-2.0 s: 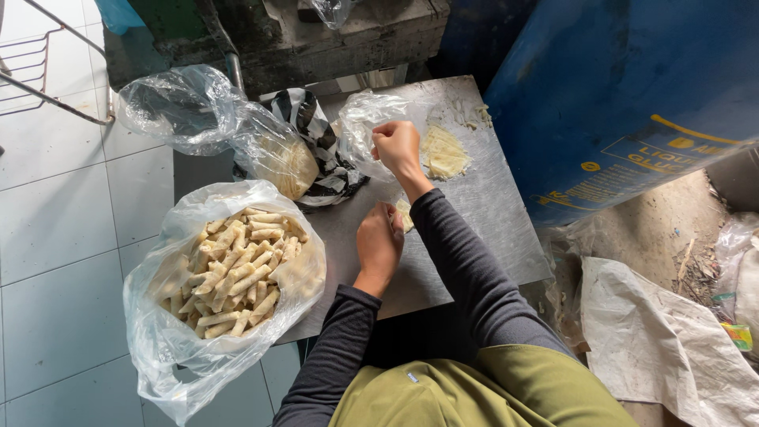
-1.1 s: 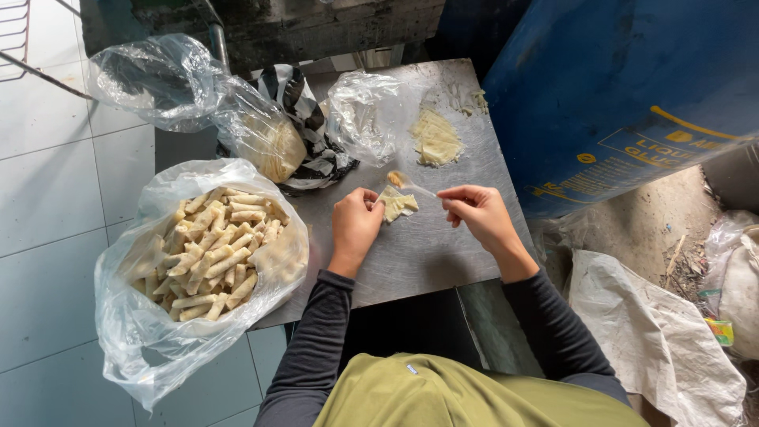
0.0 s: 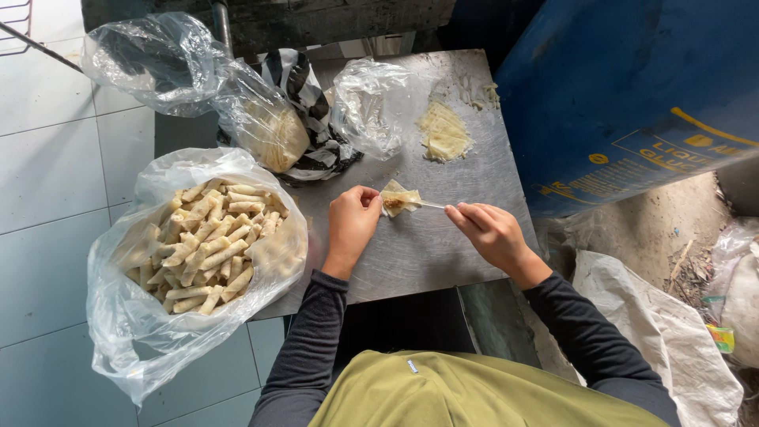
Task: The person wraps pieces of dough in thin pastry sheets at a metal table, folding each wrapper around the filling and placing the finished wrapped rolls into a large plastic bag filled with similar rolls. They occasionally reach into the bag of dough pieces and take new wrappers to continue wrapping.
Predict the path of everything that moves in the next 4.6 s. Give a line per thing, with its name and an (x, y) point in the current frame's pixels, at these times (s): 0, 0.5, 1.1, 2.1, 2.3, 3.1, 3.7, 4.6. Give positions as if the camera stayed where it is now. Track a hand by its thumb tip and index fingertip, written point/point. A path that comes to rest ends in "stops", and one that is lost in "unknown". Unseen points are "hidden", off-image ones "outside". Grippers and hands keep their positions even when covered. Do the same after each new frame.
small clear plastic spoon: (421, 204) (384, 116) hidden hidden hidden hidden hidden hidden
left hand: (378, 195)/(377, 195) (379, 197)/(384, 191) (389, 200)/(385, 190) (393, 198)/(392, 189) (393, 200)/(392, 191) (395, 200)/(395, 190) (392, 214)/(391, 205) (381, 192)/(389, 187)
right hand: (461, 217)/(446, 207) (398, 131)/(403, 129) (422, 200)/(429, 194) (417, 200)/(422, 193) (416, 201)/(423, 197) (406, 197)/(407, 194) (405, 205)/(395, 201) (398, 189)/(397, 184)

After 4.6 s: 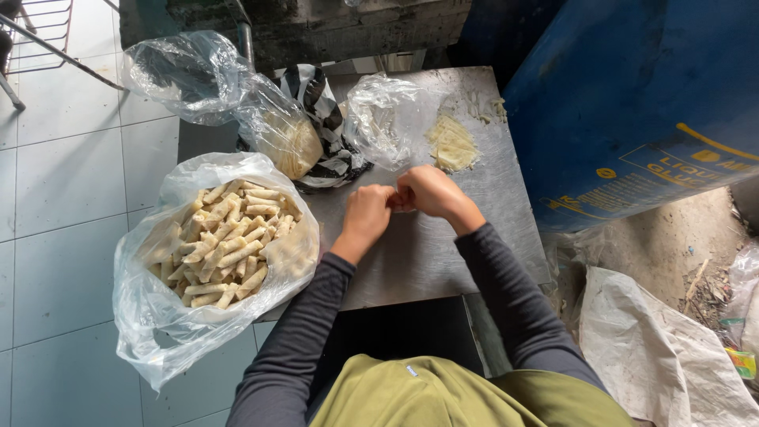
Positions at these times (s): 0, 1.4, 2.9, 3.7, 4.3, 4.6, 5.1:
thin pastry wrapper: hidden hidden hidden (464, 163) (460, 144) (420, 175) (417, 183)
left hand: (390, 201)/(398, 197) (398, 194)/(392, 196) (408, 201)/(397, 195) (423, 205)/(429, 193) (438, 165)/(434, 158) (386, 164)/(356, 160) (350, 126)/(330, 100)
right hand: (407, 199)/(406, 194) (404, 196)/(409, 192) (451, 173)/(450, 171) (461, 177)/(461, 165) (474, 141)/(477, 140) (414, 187)/(424, 183) (390, 144)/(392, 137)

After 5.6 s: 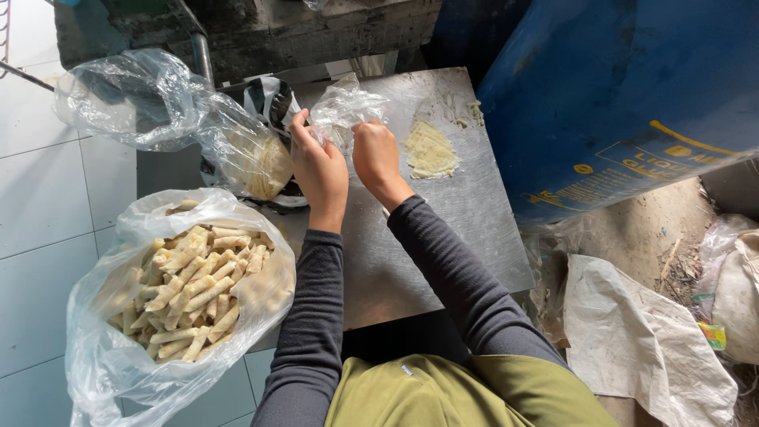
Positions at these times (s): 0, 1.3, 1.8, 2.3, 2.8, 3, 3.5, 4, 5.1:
small clear plastic spoon: hidden (412, 180) (420, 208) (413, 214) (410, 171) (376, 145) stops
thin pastry wrapper: (385, 212) (385, 212) (401, 206) (394, 205) (392, 205) (393, 208) (393, 205) (386, 207) (384, 201)
small clear plastic bag of filling: (345, 115) (356, 132) stops
left hand: (325, 139)/(303, 110) (386, 211)/(370, 207) (383, 204)/(376, 201) (377, 206)/(372, 197) (378, 206)/(381, 198) (384, 209)/(385, 197) (391, 208)/(387, 201) (392, 210)/(390, 207) (385, 200)/(380, 199)
right hand: (358, 132)/(353, 128) (441, 201)/(433, 194) (449, 219)/(442, 216) (449, 225)/(433, 214) (438, 192)/(435, 186) (405, 152)/(400, 152) (416, 211)/(420, 208) (406, 208)/(409, 200) (394, 204)/(402, 195)

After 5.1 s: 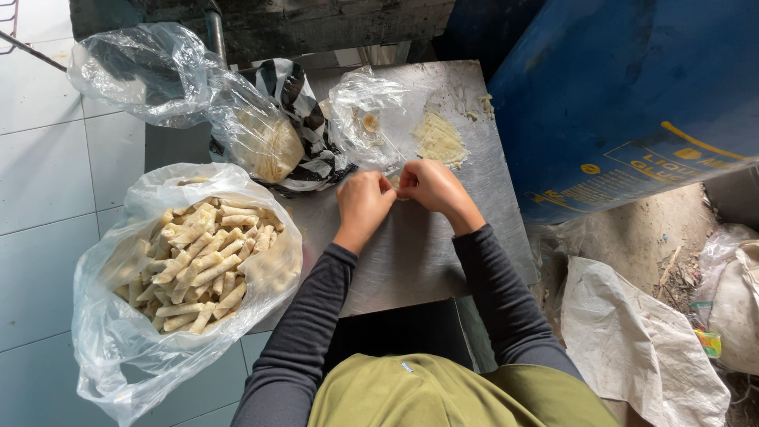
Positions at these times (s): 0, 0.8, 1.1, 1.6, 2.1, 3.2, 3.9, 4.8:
thin pastry wrapper: hidden hidden hidden hidden hidden (437, 142) (415, 196) (415, 196)
left hand: (392, 190)/(387, 188) (395, 191)/(393, 186) (396, 198)/(391, 195) (395, 203)/(392, 199) (390, 178)/(378, 176) (261, 239)/(238, 227) (349, 115)/(301, 92) (333, 109)/(334, 101)
right hand: (400, 194)/(409, 186) (401, 194)/(407, 185) (404, 198)/(408, 194) (405, 202)/(407, 197) (395, 178)/(405, 171) (438, 156)/(439, 154) (395, 138)/(396, 134) (396, 126)/(395, 127)

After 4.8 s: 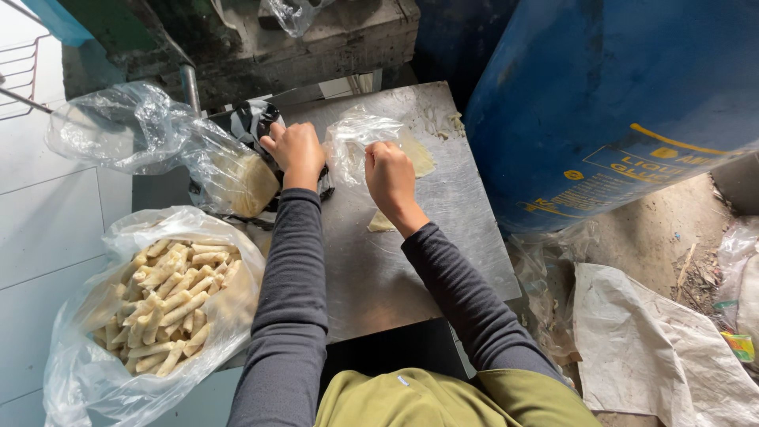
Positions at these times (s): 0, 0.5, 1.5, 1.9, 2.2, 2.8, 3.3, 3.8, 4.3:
small clear plastic spoon: hidden hidden (404, 185) (414, 216) (407, 217) (405, 177) (361, 160) stops
thin pastry wrapper: (381, 222) (381, 222) (381, 222) (396, 214) (391, 216) (390, 217) (388, 219) (384, 221) (381, 219)
left hand: (310, 140)/(311, 133) (309, 122)/(317, 122) (359, 216)/(347, 207) (380, 224)/(371, 221) (374, 222)/(368, 216) (379, 223)/(372, 213) (377, 226)/(371, 211) (382, 221)/(380, 210) (386, 222)/(380, 216)
right hand: (368, 151)/(368, 152) (369, 155)/(369, 154) (431, 200)/(427, 197) (439, 222)/(436, 218) (440, 223)/(432, 217) (431, 193)/(430, 187) (412, 215)/(422, 210) (402, 224)/(406, 214) (393, 228)/(392, 220)

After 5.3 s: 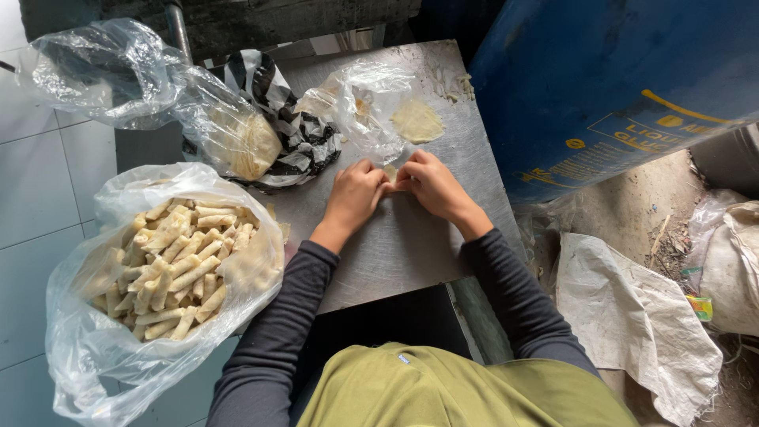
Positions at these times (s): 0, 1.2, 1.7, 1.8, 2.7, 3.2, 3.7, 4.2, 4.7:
thin pastry wrapper: (391, 179) (390, 185) (391, 196) (390, 193) hidden hidden hidden hidden hidden
thin pastry wrapper: hidden hidden hidden hidden hidden (411, 118) (429, 122) (425, 178) (425, 178)
small clear plastic bag of filling: (365, 109) (365, 109) (365, 109) (365, 109) (365, 109) (365, 109) (344, 110) (350, 108) (352, 109)
left hand: (389, 185)/(383, 182) (386, 188)/(383, 187) (382, 197)/(374, 194) (379, 185)/(370, 180) (168, 249)/(153, 262) (407, 188)/(402, 165) (351, 169)/(355, 157) (347, 143)/(296, 119) (346, 150)/(314, 126)
right hand: (398, 187)/(402, 181) (397, 185)/(400, 181) (399, 195)/(405, 187) (396, 183)/(403, 172) (428, 125)/(428, 117) (418, 122)/(419, 119) (428, 130)/(428, 129) (363, 147)/(373, 134) (374, 134)/(378, 130)

